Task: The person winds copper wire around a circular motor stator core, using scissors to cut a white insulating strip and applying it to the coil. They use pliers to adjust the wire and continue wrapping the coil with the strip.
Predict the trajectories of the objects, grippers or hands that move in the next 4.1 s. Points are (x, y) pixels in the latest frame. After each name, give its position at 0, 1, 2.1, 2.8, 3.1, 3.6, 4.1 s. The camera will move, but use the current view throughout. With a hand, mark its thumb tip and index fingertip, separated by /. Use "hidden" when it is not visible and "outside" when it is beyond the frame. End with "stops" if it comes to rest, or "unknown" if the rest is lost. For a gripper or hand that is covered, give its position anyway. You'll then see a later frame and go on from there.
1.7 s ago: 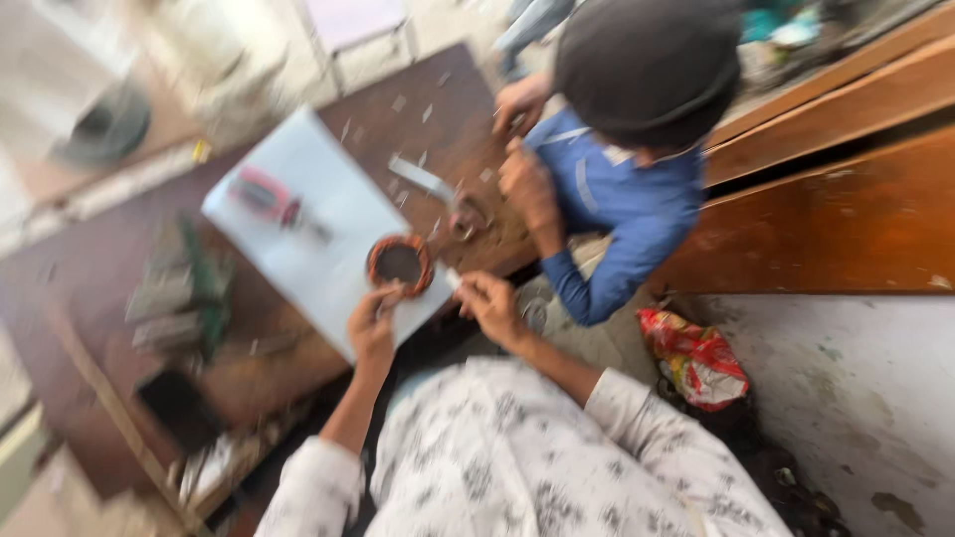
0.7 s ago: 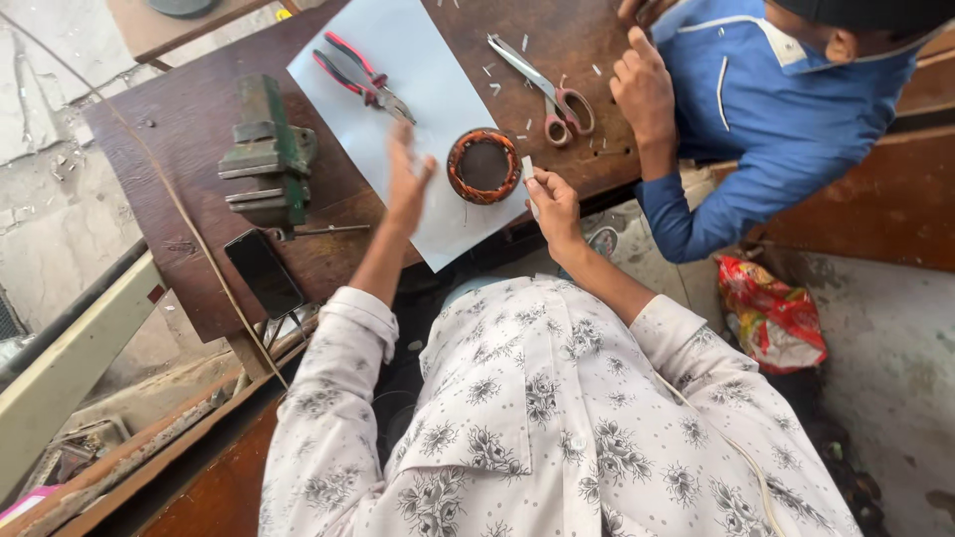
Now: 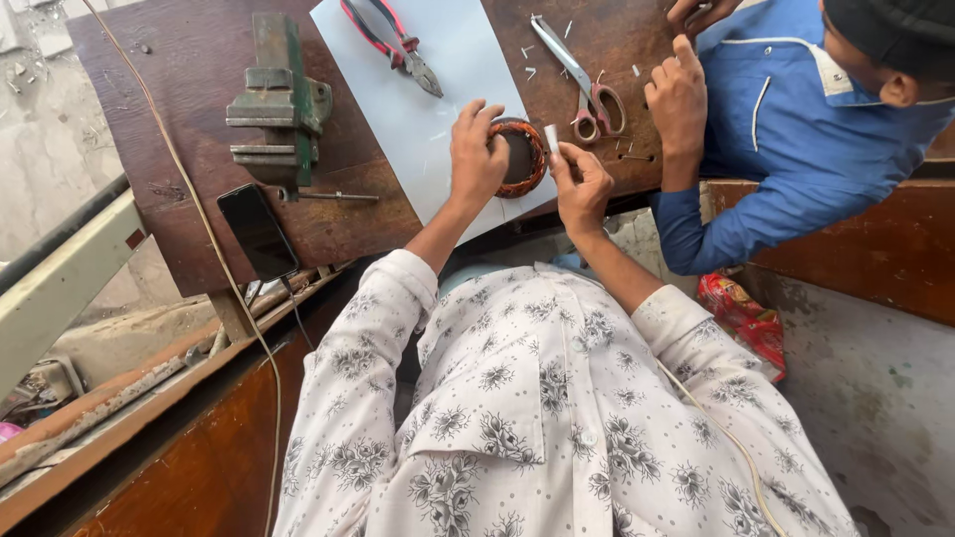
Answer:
white insulating strip: (552, 143) (522, 127) (545, 134) (535, 138) (544, 150) (557, 167) (562, 180)
left hand: (497, 140)/(495, 111) (502, 138)/(504, 123) (546, 157)/(505, 98) (514, 150)/(513, 105) (517, 142)/(511, 111) (526, 129)/(507, 101) (523, 154)/(549, 149)
right hand: (557, 155)/(558, 146) (539, 144)/(532, 125) (555, 151)/(556, 137) (547, 161)/(541, 134) (549, 171)/(539, 135) (556, 150)/(556, 138) (556, 151)/(556, 143)

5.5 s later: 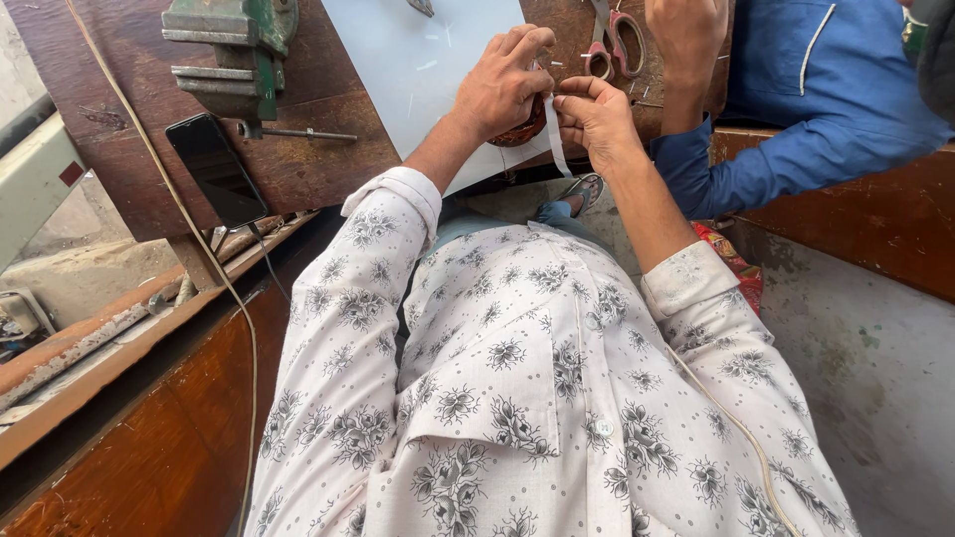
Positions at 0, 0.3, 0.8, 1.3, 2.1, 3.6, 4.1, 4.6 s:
white insulating strip: (554, 128) (550, 130) (525, 146) (507, 184) (554, 128) (547, 144) (531, 146) (530, 150)
left hand: (537, 88)/(540, 91) (538, 90)/(542, 92) (515, 128)/(505, 57) (514, 136)/(512, 128) (477, 147)/(481, 148) (532, 126)/(542, 123) (531, 120)/(536, 113) (513, 89)/(506, 54)
right hand: (560, 97)/(563, 86) (558, 98)/(561, 88) (547, 113)/(556, 94) (566, 22)/(576, 4) (567, 66)/(562, 53) (551, 121)/(551, 114) stops

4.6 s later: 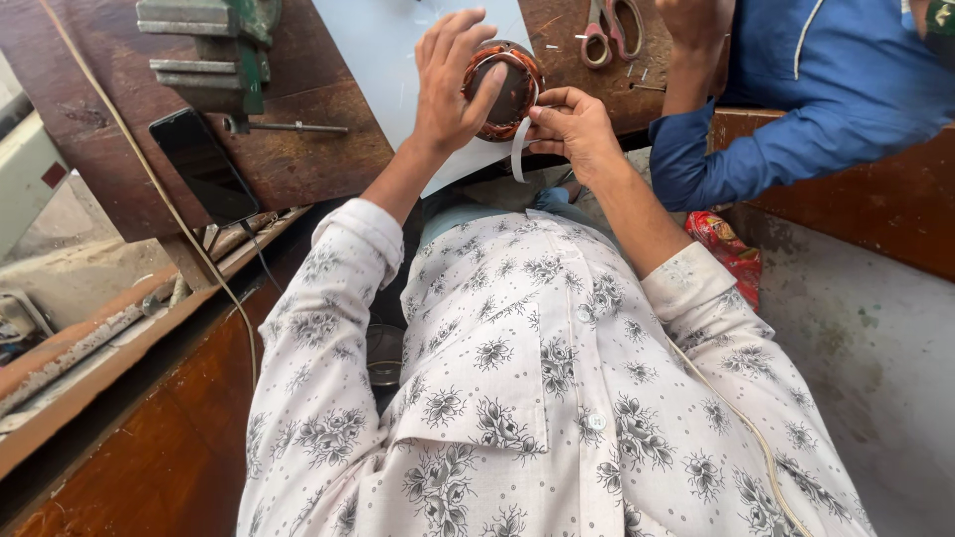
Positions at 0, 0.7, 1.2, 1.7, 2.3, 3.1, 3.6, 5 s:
white insulating strip: (521, 134) (543, 108) (542, 117) (534, 124) (521, 129) (506, 148) (503, 148) (493, 149)
left hand: (500, 71)/(492, 34) (529, 106)/(545, 96) (525, 94)/(524, 92) (525, 90)/(526, 89) unknown
right hand: (536, 107)/(538, 101) (548, 100)/(552, 91) (551, 99)/(553, 91) (549, 102)/(549, 95) (538, 106)/(548, 91) (528, 140)/(525, 115) (531, 139)/(529, 115) (513, 138)/(513, 124)

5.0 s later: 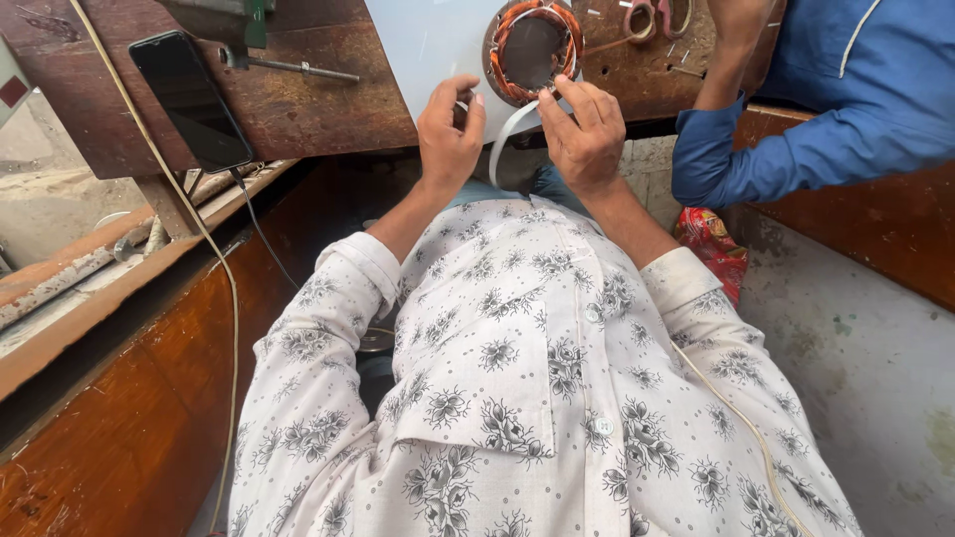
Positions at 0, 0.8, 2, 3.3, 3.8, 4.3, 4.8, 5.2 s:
copper-wound stator ring: (534, 51) (528, 53) (525, 63) (518, 59) (521, 77) (513, 72) stops
white insulating strip: (518, 116) (519, 122) (512, 126) (500, 119) (539, 122) (551, 105) (554, 114) (552, 117)
left hand: (478, 96)/(475, 79) (527, 106)/(540, 50) (522, 125)/(531, 50) (510, 51)/(479, 3) (498, 83)/(479, 64) (496, 36)/(469, 31) (533, 28)/(493, 7) (440, 67)/(426, 51)
right hand: (540, 107)/(544, 92) (554, 101)/(552, 96) (620, 94)/(627, 58) (838, 493)/(901, 483) (729, 159)/(758, 153) (539, 52)/(555, 34) (545, 49)/(557, 38) (579, 96)/(581, 85)

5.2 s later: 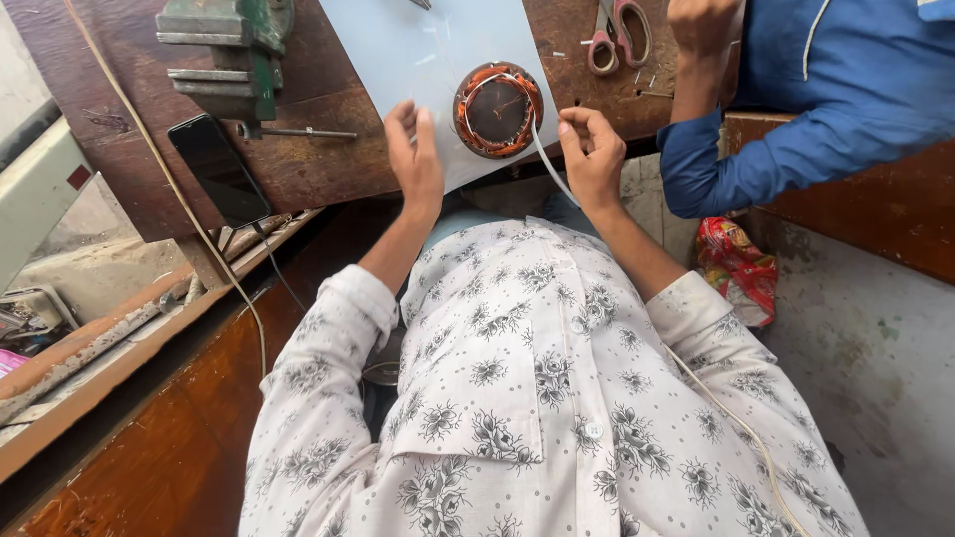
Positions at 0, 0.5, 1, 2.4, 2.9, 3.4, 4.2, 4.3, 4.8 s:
copper-wound stator ring: (498, 109) (498, 109) (490, 106) (492, 106) (492, 106) (500, 94) (500, 98) (499, 99) (498, 85)
white insulating strip: (539, 143) (541, 140) (534, 133) (540, 130) (527, 94) (537, 81) (537, 110) (538, 113) (509, 128)
left hand: (431, 113)/(419, 100) (524, 171)/(515, 133) (533, 175)/(517, 114) (480, 160)/(450, 119) (475, 151)/(424, 112) (533, 59)/outside (516, 65)/(529, 64) (514, 64)/(529, 63) (519, 60)/(498, 1)
right hand: (561, 121)/(562, 111) (542, 107)/(541, 102) (533, 94)/(532, 92) (554, 91)/(554, 72) (535, 93)/(534, 69) (548, 95)/(546, 85) (545, 85)/(541, 81) (544, 86)/(540, 82) (524, 107)/(538, 86)

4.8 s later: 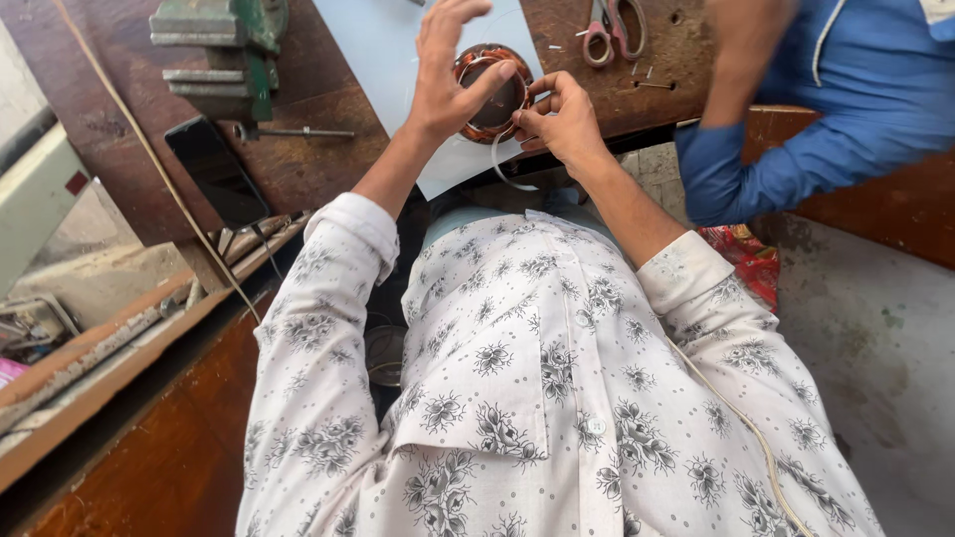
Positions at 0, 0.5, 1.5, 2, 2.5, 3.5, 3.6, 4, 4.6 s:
white insulating strip: (501, 134) (491, 148) (491, 148) (484, 163) (492, 163) (490, 166) (493, 168) (485, 170) (487, 145)
pink-handled scissors: (606, 18) (606, 18) (597, 24) (600, 76) (597, 235) outside outside (818, 287) (627, 236)
left hand: (508, 69)/(485, 11) (435, 169)/(395, 126) unknown
right hand: (516, 114)/(529, 92) (468, 99)/(499, 12) (597, 34)/outside (607, 97)/(599, 73) (625, 255)/(592, 224) (891, 321)/outside (898, 333)/outside (864, 355)/(901, 262) (664, 290)/(630, 224)

